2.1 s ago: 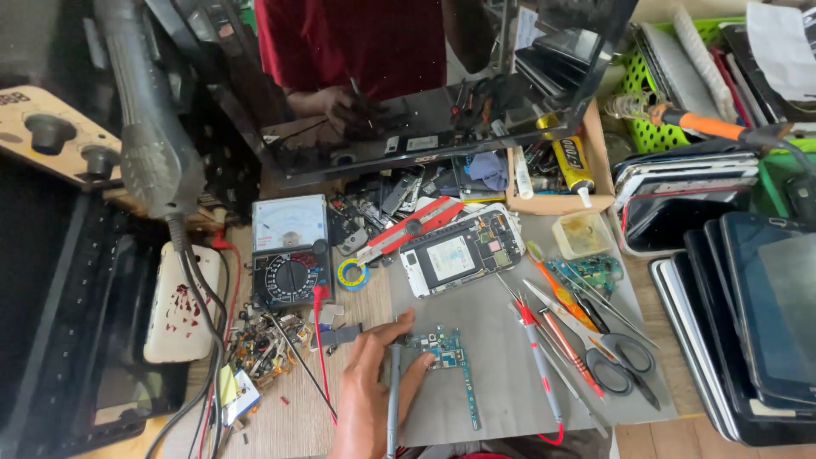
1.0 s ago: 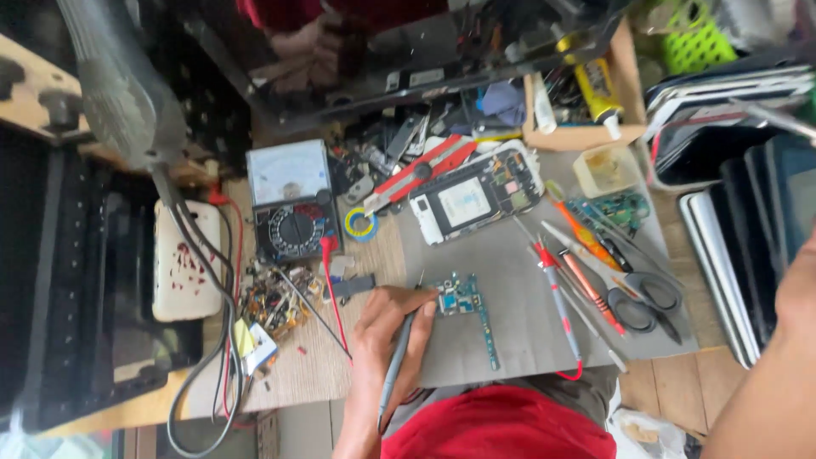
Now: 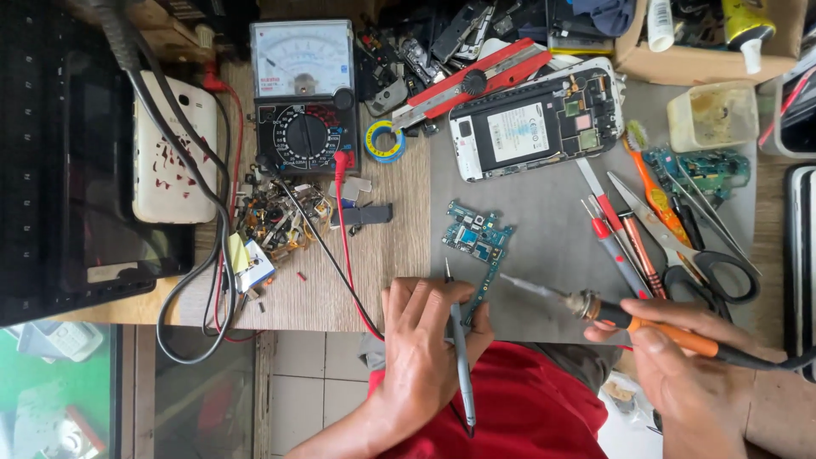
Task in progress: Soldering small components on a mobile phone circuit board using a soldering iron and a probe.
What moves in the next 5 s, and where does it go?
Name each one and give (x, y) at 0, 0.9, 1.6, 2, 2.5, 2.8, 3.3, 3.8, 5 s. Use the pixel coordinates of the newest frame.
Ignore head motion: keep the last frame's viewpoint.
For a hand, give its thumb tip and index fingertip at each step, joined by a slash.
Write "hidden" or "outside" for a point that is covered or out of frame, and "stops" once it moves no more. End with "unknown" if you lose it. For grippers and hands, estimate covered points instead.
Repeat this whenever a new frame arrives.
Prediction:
orange and black soldering iron: (634, 323) (612, 343) (599, 336) (597, 334) (596, 332) (595, 335) (596, 339) (606, 335) (610, 331)
blue L-shaped phone circuit board: (479, 241) (478, 236) (479, 236) (479, 236) (479, 235) (479, 236) (485, 235) (495, 235) (493, 235)
right hand: (653, 344)/(626, 302) (626, 345)/(625, 341) (620, 337)/(604, 333) (617, 337)/(613, 336) (615, 338)/(609, 332) (607, 336)/(601, 337) (605, 345)/(564, 343) (603, 335)/(585, 344) (607, 338)/(600, 332)

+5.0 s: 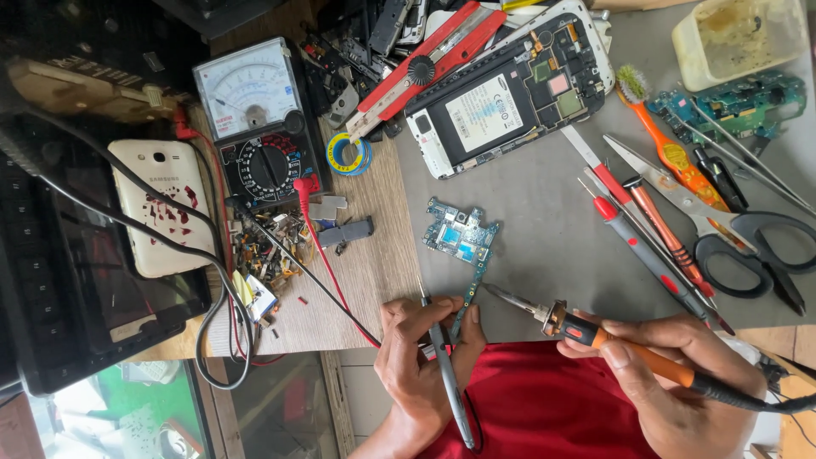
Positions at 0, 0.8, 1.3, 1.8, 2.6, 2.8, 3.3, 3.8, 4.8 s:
orange and black soldering iron: (599, 338) (599, 337) (612, 341) outside outside outside outside outside outside
grey pen-shaped probe: (446, 368) (446, 367) (447, 367) (451, 351) (449, 344) (448, 344) (450, 337) (455, 332) (456, 329)
left hand: (469, 304)/(449, 308) (470, 304)/(450, 308) (471, 307)/(450, 308) (477, 297)/(459, 296) (472, 304)/(458, 301) (473, 304)/(459, 301) (479, 301)/(460, 295) (481, 297)/(463, 290) (483, 295)/(466, 287)
right hand: (609, 338)/(606, 329) (607, 336)/(595, 328) (620, 345)/(624, 332) outside outside outside outside outside outside

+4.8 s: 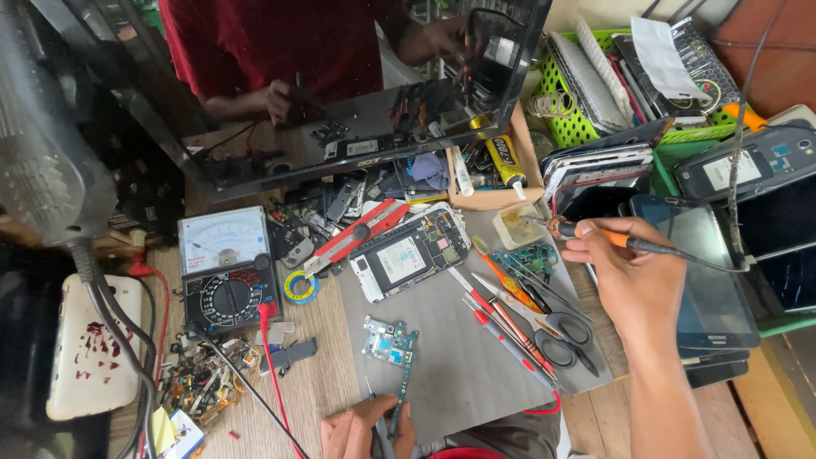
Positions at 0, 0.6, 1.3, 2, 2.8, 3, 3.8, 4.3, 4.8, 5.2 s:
orange and black soldering iron: (583, 232) (618, 268) (567, 355) (516, 402) (504, 416) (491, 420) stops
blue L-shaped phone circuit board: (393, 347) (382, 345) (396, 339) (380, 356) stops
grey pen-shaped probe: (384, 439) (390, 444) (398, 452) outside stops
left hand: (403, 403)/(390, 396) (382, 406)/(385, 391) (408, 390)/(398, 388) (388, 407)/(375, 409) (387, 412)/(376, 419) (386, 411)/(374, 419) (385, 413)/(376, 415) stops
right hand: (582, 223)/(584, 228) (632, 265)/(616, 263) (576, 361)/(558, 339) (517, 395)/(496, 398) (504, 428)/(491, 400) (491, 430)/(481, 420) (495, 440)/(480, 420) (504, 452)/(481, 428) (497, 449)/(478, 427) (494, 450)/(478, 427)

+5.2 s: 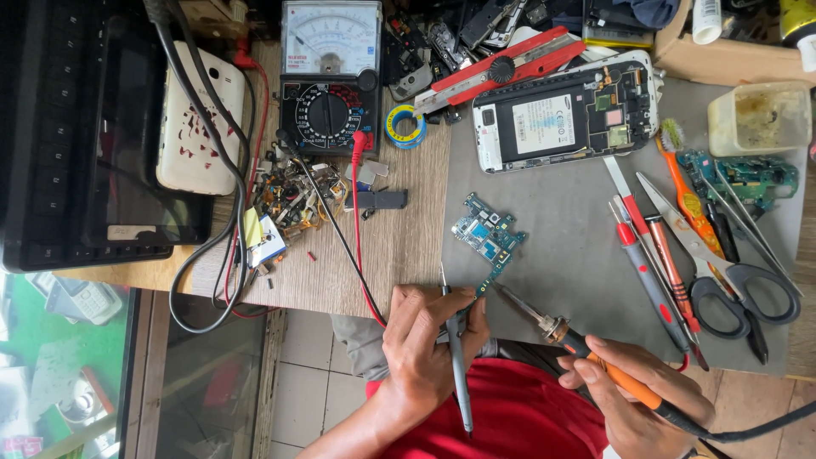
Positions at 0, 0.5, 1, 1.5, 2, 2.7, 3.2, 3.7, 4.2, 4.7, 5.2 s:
orange and black soldering iron: (592, 356) (589, 353) (593, 356) (596, 354) (593, 354) (596, 353) (620, 350) (626, 349) (633, 352) (641, 354) (637, 369)
blue L-shaped phone circuit board: (490, 237) (488, 237) (485, 237) (484, 237) (484, 238) (481, 238) (472, 239) (468, 239) (468, 239) (467, 233) (469, 224)
grey pen-shaped probe: (456, 353) (455, 352) (452, 351) (452, 351) (452, 352) (450, 352) (443, 351) (442, 350) (443, 350) (442, 344) (443, 332)
left hand: (477, 295)/(468, 294) (474, 295)/(465, 295) (474, 295)/(464, 296) (472, 295)/(462, 296) (472, 296)/(462, 297) (469, 296)/(462, 299) (455, 293)/(455, 299) (452, 294)/(452, 297) (450, 293)/(452, 298) (450, 289)/(453, 294) (455, 283)/(455, 283)
right hand: (581, 378)/(575, 350) (582, 385)/(573, 355) (585, 385)/(568, 355) (589, 387)/(573, 359) (589, 385)/(569, 354) (593, 397)/(575, 356) (626, 335)/(586, 364) (631, 331)/(593, 374) (635, 333)/(591, 366) (644, 336)/(606, 382) (644, 373)/(621, 359)

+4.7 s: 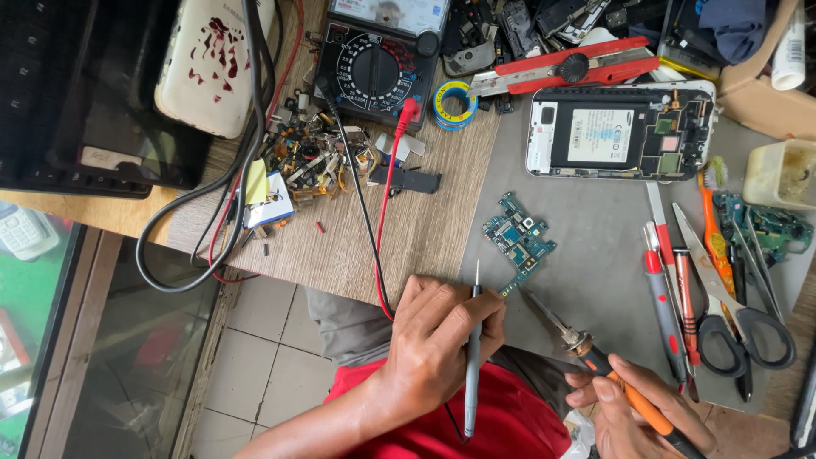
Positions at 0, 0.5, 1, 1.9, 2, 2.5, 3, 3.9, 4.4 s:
orange and black soldering iron: (612, 375) (615, 391) (617, 391) (621, 393) (622, 394) (619, 395) (635, 406) (619, 395) (620, 397)
grey pen-shaped probe: (473, 353) (475, 341) stops
left hand: (487, 295)/(494, 302) (492, 290)/(495, 290) stops
right hand: (618, 359)/(574, 396) (621, 395)/(600, 379) (615, 405)/(614, 375) (625, 416)/(624, 372) (634, 426)/(627, 378) (619, 411)/(617, 372) (634, 407)/(607, 399) (610, 402)/(624, 363) (612, 402)/(624, 364)

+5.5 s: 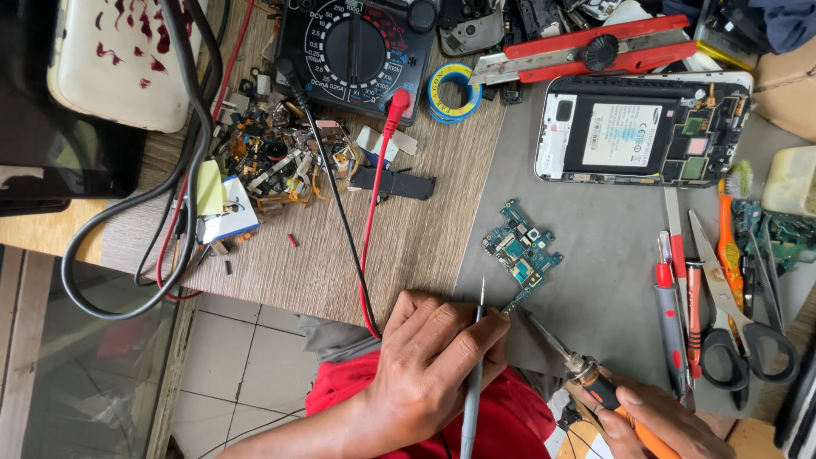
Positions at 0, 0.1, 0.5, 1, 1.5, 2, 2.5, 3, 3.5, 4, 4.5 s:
right hand: (604, 413)/(622, 381) (605, 408)/(624, 381) (599, 409)/(622, 384) (601, 419)/(608, 398) (599, 431)/(601, 401) (586, 412)/(638, 394) (617, 445)/(627, 398) (604, 425)/(631, 393) (601, 421)/(629, 394) (604, 429)/(628, 397) (597, 413)/(629, 392)

